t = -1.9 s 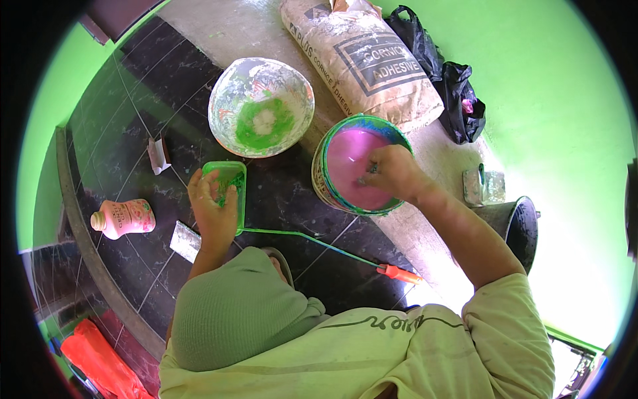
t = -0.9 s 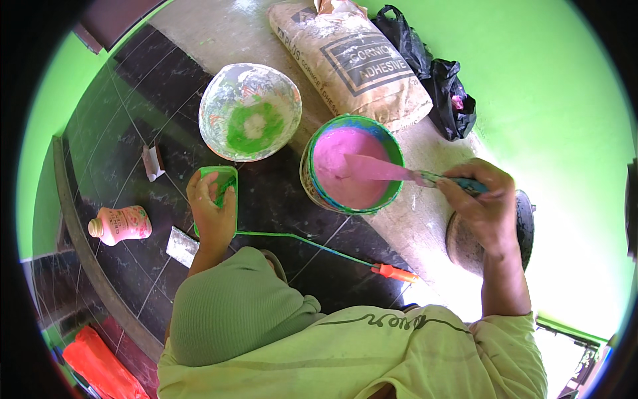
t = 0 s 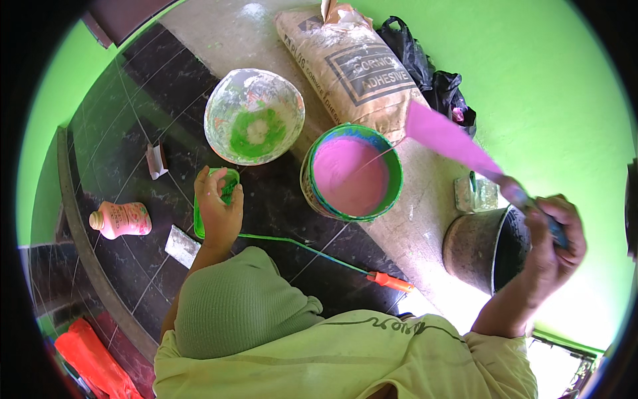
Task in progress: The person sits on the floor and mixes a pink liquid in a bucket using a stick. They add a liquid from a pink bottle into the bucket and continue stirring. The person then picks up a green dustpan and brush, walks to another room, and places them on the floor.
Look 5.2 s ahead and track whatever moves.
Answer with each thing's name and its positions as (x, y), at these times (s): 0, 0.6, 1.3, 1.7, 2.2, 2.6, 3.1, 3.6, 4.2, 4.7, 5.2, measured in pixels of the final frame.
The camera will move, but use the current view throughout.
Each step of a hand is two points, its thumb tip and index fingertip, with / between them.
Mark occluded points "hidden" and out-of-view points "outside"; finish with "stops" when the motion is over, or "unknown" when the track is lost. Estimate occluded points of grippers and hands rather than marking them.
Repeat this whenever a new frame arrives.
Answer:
putty knife with blue handle: (493, 175) (345, 157) (344, 149) (355, 178) (340, 162) (354, 148) (366, 168) (343, 180) (333, 168) (341, 149) (360, 153)
right hand: (533, 214)/(542, 202) (343, 160)/(349, 157) (346, 152)/(352, 149) (357, 186)/(363, 178) (339, 173)/(347, 165) (355, 152)/(362, 149) (365, 170)/(372, 164) (347, 187)/(349, 179) (334, 177)/(341, 169) (338, 154)/(347, 150) (362, 157)/(367, 153)

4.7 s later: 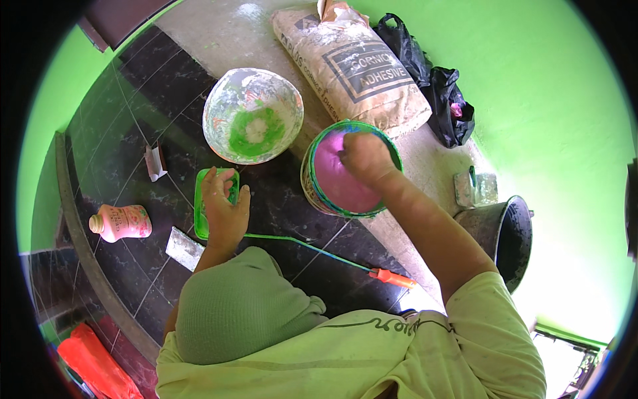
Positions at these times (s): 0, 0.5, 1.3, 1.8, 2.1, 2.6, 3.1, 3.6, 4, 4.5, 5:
putty knife with blue handle: (341, 150) (360, 152) (336, 153) (354, 147) (345, 180) (335, 164) (342, 150) (358, 150) (359, 175) (354, 152) (436, 159)
right hand: (337, 154)/(347, 150) (362, 157)/(367, 152) (336, 158)/(345, 156) (353, 150)/(361, 148) (347, 180)/(352, 174) (337, 170)/(343, 164) (346, 155)/(349, 152) (358, 153)/(365, 150) (359, 174)/(361, 170) (355, 163)/(361, 157) (467, 161)/(470, 156)

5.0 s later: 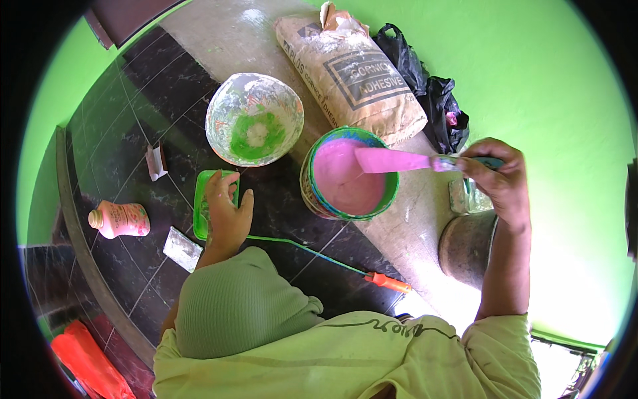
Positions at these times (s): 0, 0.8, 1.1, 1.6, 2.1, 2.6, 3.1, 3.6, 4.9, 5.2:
putty knife with blue handle: (431, 163) (537, 159) (484, 154) (353, 149) (365, 178) (344, 152) (337, 178) (364, 169) (359, 170) (345, 169)
left hand: (248, 193)/(236, 176) (249, 193)/(237, 176) (250, 192)/(238, 175) (248, 194)/(236, 176) (243, 194)/(232, 177) (246, 194)/(233, 177) (244, 194)/(232, 176) (229, 193)/(218, 179) unknown
right hand: (460, 164)/(463, 160) (589, 207)/(593, 188) (527, 190)/(531, 179) (356, 154)/(365, 154) (361, 181)/(366, 175) (349, 159)/(351, 157) (341, 184)/(344, 179) (362, 178)/(369, 174) (361, 175)/(365, 171) (347, 173)/(351, 168)

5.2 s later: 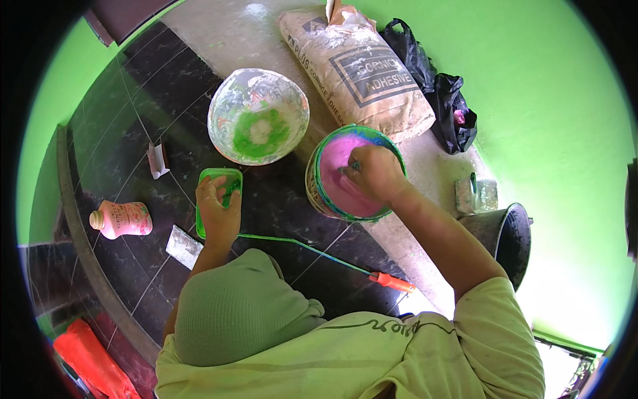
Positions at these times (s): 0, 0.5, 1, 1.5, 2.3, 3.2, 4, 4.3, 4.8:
putty knife with blue handle: (351, 168) (374, 177) (428, 179) (508, 172) (382, 189) stops
pink plastic bottle: (124, 218) (124, 218) (124, 218) (124, 218) (124, 218) (122, 217) (199, 133) (254, 149) (312, 179)
gold bottle cap: (97, 219) (97, 219) (97, 219) (97, 219) (97, 219) (95, 219) (203, 74) (286, 89) (361, 154)
left hand: (234, 193)/(222, 178) (234, 192)/(223, 178) (237, 193)/(225, 178) (217, 194)/(206, 181) (145, 225)/(124, 255) (134, 211)/(118, 217) (231, 159)/(205, 127) (272, 186)/(254, 132) (285, 228)/(291, 173)
right hand: (353, 172)/(357, 167) (372, 181)/(377, 178) (458, 188)/(462, 181) (547, 209)/(561, 190) (386, 194)/(385, 186) (322, 303)/(314, 289) (246, 98)/(283, 84) (253, 100)/(298, 97) (327, 150)/(350, 136)

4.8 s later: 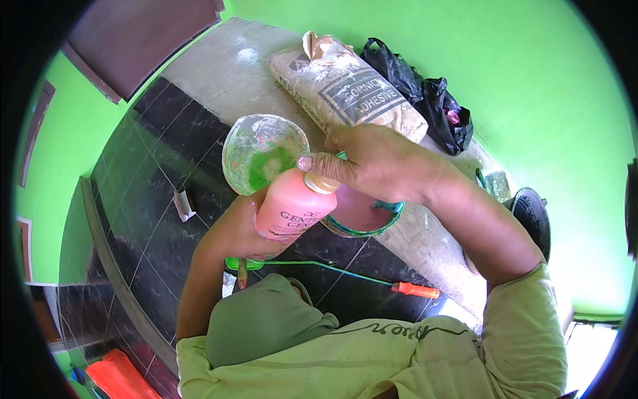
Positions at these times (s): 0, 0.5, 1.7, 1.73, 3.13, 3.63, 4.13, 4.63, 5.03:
pink plastic bottle: (295, 204) (319, 212) (332, 208) (332, 208) (332, 205) (344, 203) (337, 219) (333, 218) (325, 212)
gold bottle cap: (323, 180) (431, 156) (456, 197) (455, 197) (441, 199) (423, 194) (415, 190) (386, 198) (370, 189)
left hand: (294, 248)/(294, 203) (287, 254)/(289, 213) (263, 236)/(270, 203) (263, 235)/(270, 203) (266, 228)/(273, 200) (295, 241)/(295, 199) (308, 260)/(314, 216) (320, 254)/(322, 211) (317, 240)/(316, 200)
right hand: (306, 181)/(331, 164) (402, 169)/(393, 142) (435, 211)/(435, 189) (434, 211)/(434, 190) (420, 214)/(418, 192) (383, 216)/(381, 179) (386, 204)/(364, 181) (353, 194)/(358, 188) (350, 207)/(354, 183)

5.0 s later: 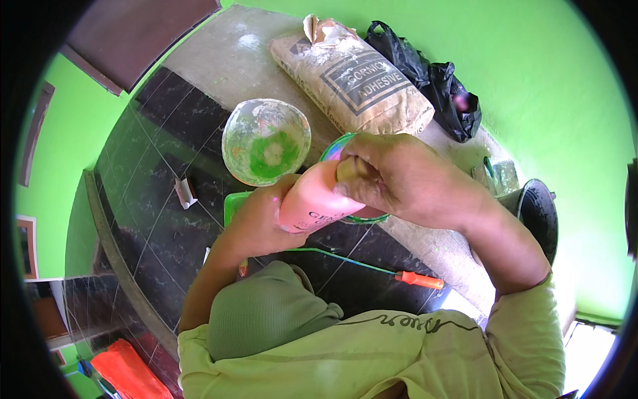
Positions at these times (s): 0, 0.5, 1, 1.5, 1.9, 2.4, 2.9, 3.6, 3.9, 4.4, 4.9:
putty knife with blue handle: (389, 192) (389, 192) (389, 192) (389, 192) (389, 192) (389, 192) (389, 192) (370, 177) (368, 180) (364, 186) (361, 192)
pink plastic bottle: (317, 198) (286, 195) (183, 197) (148, 210) (134, 280) (145, 309) (144, 313) (148, 306) stops
gold bottle cap: (352, 171) (237, 171) (145, 179) (144, 192) (115, 284) (127, 322) (126, 326) (126, 314) stops
left hand: (315, 227)/(314, 185) (308, 218)/(300, 176) (247, 198)/(222, 160) (197, 207)/(177, 192) (138, 277)/(125, 284) (147, 303)/(142, 312) (165, 305)/(154, 315) (207, 210)/(183, 201) (215, 221)/(194, 209) (222, 278)/(205, 265) (243, 296)/(230, 283)
right hand: (347, 192)/(352, 167) (307, 140)/(329, 137) (193, 169)/(221, 147) (187, 188)/(206, 155) (314, 127)/(311, 116) (362, 140)/(364, 136) (372, 168)/(367, 149) (372, 174)/(376, 172) (377, 179)/(381, 179) (360, 172)/(366, 169) (366, 189)/(367, 188)

